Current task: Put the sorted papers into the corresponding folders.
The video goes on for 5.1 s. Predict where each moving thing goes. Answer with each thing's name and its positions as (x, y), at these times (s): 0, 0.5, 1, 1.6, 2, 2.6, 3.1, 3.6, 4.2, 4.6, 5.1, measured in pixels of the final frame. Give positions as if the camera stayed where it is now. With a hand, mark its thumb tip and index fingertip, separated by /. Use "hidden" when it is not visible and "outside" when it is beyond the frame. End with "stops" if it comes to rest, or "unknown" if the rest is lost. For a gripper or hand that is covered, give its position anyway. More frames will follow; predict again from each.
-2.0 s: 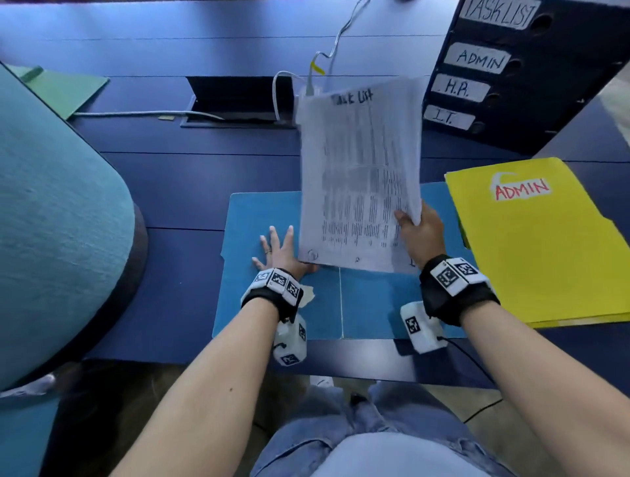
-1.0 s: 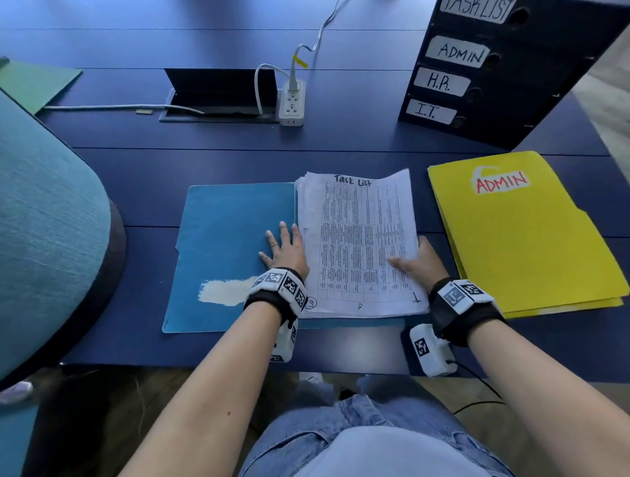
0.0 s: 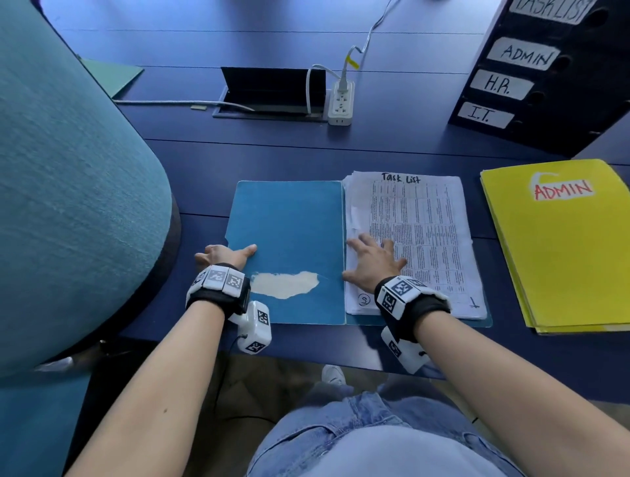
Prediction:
blue TASK LIST folder: (341, 253) (332, 231) (419, 236) (407, 252) (399, 252) (395, 270) (390, 282) (391, 278) (390, 277) (385, 270) (397, 231)
left hand: (254, 246)/(212, 254) (304, 197)/(326, 200) (393, 229)/(385, 224) (390, 191)/(359, 163) (386, 185)/(371, 177) (388, 197)/(378, 187) (395, 201)/(384, 195) (393, 194)/(393, 189) (383, 203)/(341, 184) (362, 225)/(315, 228) (357, 208)/(354, 193)
right hand: (341, 273)/(346, 240) (351, 255)/(352, 232) (480, 200)/(463, 220) (466, 215)/(464, 212) (449, 208)/(455, 204) (446, 198)/(428, 192) (433, 196)/(429, 212) (441, 212)/(443, 211) (455, 224)/(459, 229) (447, 257)/(444, 258) (454, 222)/(457, 224)

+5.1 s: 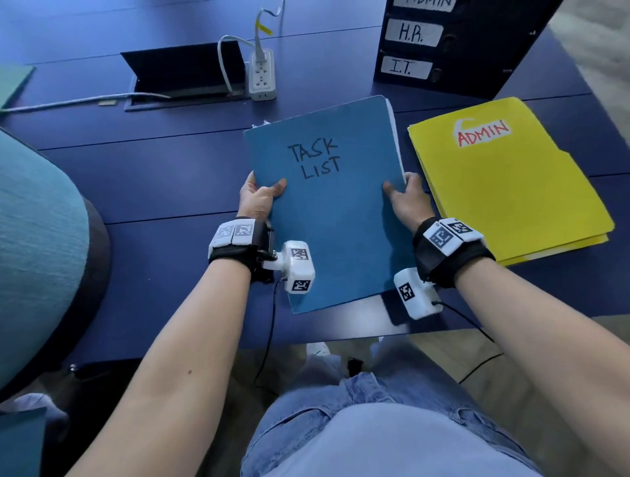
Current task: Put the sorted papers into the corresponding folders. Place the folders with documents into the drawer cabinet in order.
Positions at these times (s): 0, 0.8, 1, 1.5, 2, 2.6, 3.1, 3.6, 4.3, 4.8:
blue TASK LIST folder: (333, 202) (480, 183) (474, 187) (381, 193) (316, 199) (327, 211) stops
yellow ADMIN folder: (508, 182) (508, 182) (497, 267) (395, 270) (332, 275) stops
dark TASK LIST drawer: outside outside outside outside outside outside outside outside (500, 5) (494, 32)
left hand: (287, 185)/(279, 170) (445, 161)/(413, 159) (442, 171)/(408, 164) (349, 173)/(318, 170) (287, 199)/(256, 188) (311, 98)/(282, 82) outside outside outside outside
right hand: (383, 182)/(388, 184) (551, 142)/(541, 153) (524, 157)/(537, 156) (428, 179)/(447, 164) (364, 183)/(374, 153) (394, 91)/(391, 60) outside outside outside (451, 9)/(438, 0)

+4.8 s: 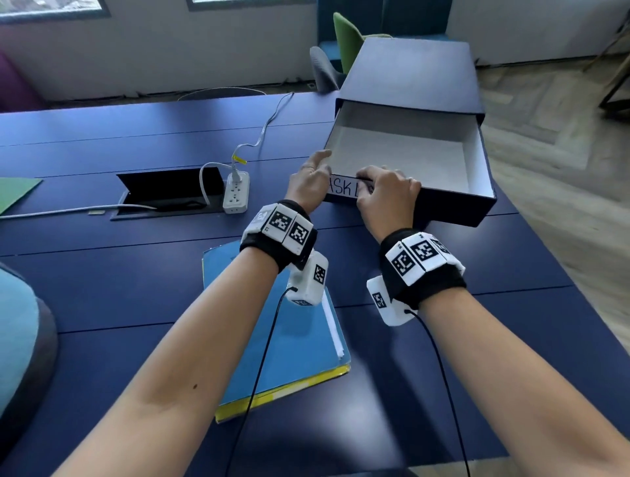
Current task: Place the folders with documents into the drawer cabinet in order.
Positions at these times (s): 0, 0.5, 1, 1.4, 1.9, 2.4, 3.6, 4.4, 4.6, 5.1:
blue TASK LIST folder: (281, 325) (272, 308) (272, 305) (253, 274) (229, 161) (374, 174) (404, 151) (386, 134) (386, 134) hidden
dark TASK LIST drawer: (399, 193) (395, 199) (395, 199) (395, 199) (395, 199) (395, 199) (395, 199) (396, 165) (398, 148) (402, 121)
left hand: (326, 164)/(331, 150) (220, 280)/(218, 287) (236, 291)/(216, 288) (203, 278)/(196, 264) (172, 160)/(155, 142) (301, 173)/(293, 174) (380, 164)/(369, 159) (366, 162)/(350, 151) (363, 145)/(362, 98) (371, 125)/(368, 99)
right hand: (363, 176)/(356, 167) (294, 271)/(298, 261) (313, 296)/(321, 287) (299, 257)/(307, 271) (305, 186)/(304, 173) (454, 187)/(448, 194) (451, 170)/(455, 172) (389, 169)/(405, 130) (394, 151)/(418, 101) (405, 120)/(416, 102)

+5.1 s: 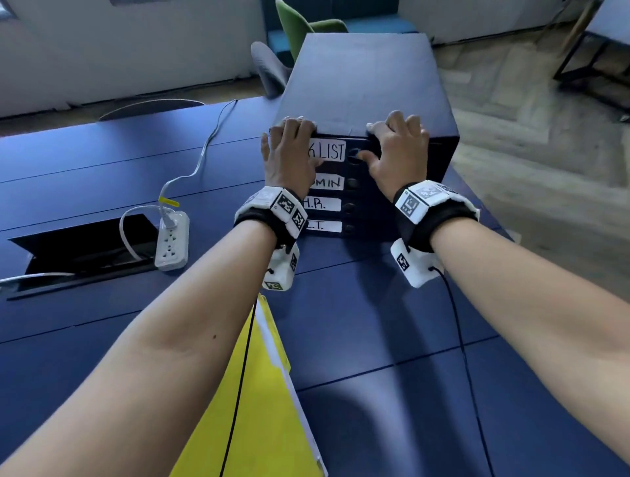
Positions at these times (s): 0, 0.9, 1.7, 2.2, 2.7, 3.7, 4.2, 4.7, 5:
yellow ADMIN folder: (246, 418) (246, 418) (246, 418) (246, 418) (246, 418) (206, 399) (178, 310) (330, 280) (340, 256)
dark ADMIN drawer: (353, 184) (352, 184) (354, 220) (346, 271) (349, 290) stops
left hand: (319, 156)/(311, 124) (343, 189)/(352, 188) (346, 228)/(356, 224) (259, 242)/(266, 248) (226, 290)/(227, 299) (137, 405)/(132, 379) (100, 327)/(97, 305) (241, 320)/(244, 312) (258, 271)/(256, 273)
right hand: (361, 148)/(372, 123) (367, 161)/(368, 132) (354, 209)/(354, 205) (347, 257)/(356, 272) (274, 321)/(272, 318) (247, 375)/(280, 346) (268, 329)/(267, 326) (416, 294)/(408, 296) (410, 285)/(411, 294)

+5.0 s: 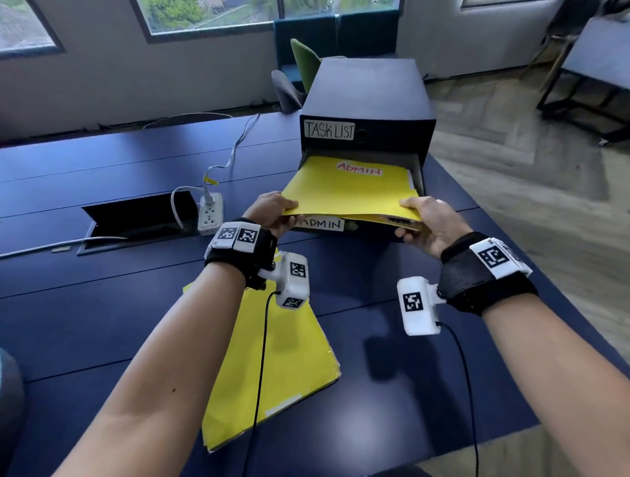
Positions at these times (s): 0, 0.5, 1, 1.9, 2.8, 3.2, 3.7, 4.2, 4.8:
yellow ADMIN folder: (352, 190) (357, 173) (358, 182) (347, 166) hidden hidden hidden hidden hidden
dark ADMIN drawer: (354, 225) (354, 225) (354, 225) (355, 194) (358, 165) stops
dark H.R. drawer: hidden hidden hidden hidden (355, 179) (355, 179) (355, 179) (356, 181) (360, 218)
left hand: (293, 204)/(293, 202) (326, 191)/(299, 189) (334, 201)/(300, 202) (335, 191)/(323, 118) (344, 154)/(332, 117) (335, 150)/(331, 117) (309, 149)/(320, 112) (311, 153)/(321, 114) (320, 212)/(301, 210)
right hand: (401, 205)/(401, 209) (412, 184)/(409, 178) (401, 196)/(405, 204) (358, 202)/(369, 125) (365, 172)/(378, 120) (362, 164)/(375, 120) (350, 195)/(349, 189) (352, 185)/(350, 184) (360, 214)/(352, 225)

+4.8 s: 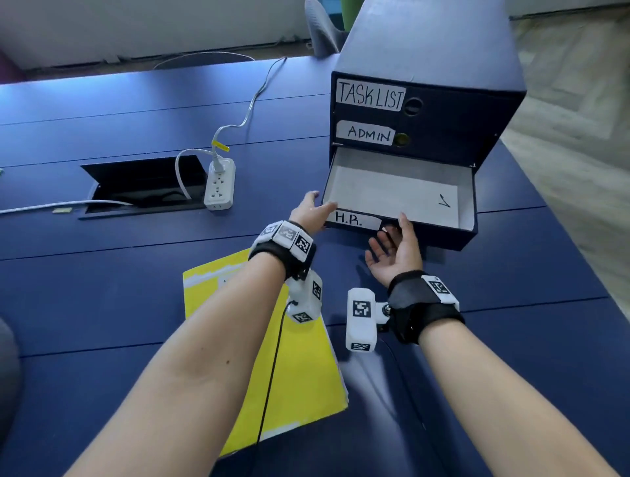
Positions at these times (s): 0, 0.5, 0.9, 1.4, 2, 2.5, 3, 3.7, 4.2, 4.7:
yellow HR folder: (271, 349) (271, 349) (260, 342) (250, 341) (229, 246) (358, 249) (392, 200) (399, 202) (395, 204) (392, 196)
dark H.R. drawer: (394, 218) (393, 252) (395, 254) (395, 254) (395, 254) (395, 254) (395, 254) (395, 254) (395, 254) (384, 249)
left hand: (344, 204)/(322, 195) (332, 237)/(322, 233) (223, 311)/(191, 314) (204, 326)/(198, 306) (172, 231)/(165, 213) (301, 256)/(304, 241) (335, 211)/(321, 195) (365, 237)/(346, 233) (359, 270)/(348, 234) (335, 229)/(329, 235)
right hand: (394, 213)/(383, 226) (387, 251)/(381, 263) (332, 288)/(368, 268) (305, 327)/(318, 317) (321, 280)/(317, 264) (431, 290)/(428, 299) (456, 235)/(462, 232) (458, 231)/(461, 236) (461, 219)/(473, 211) (386, 257)/(393, 236)

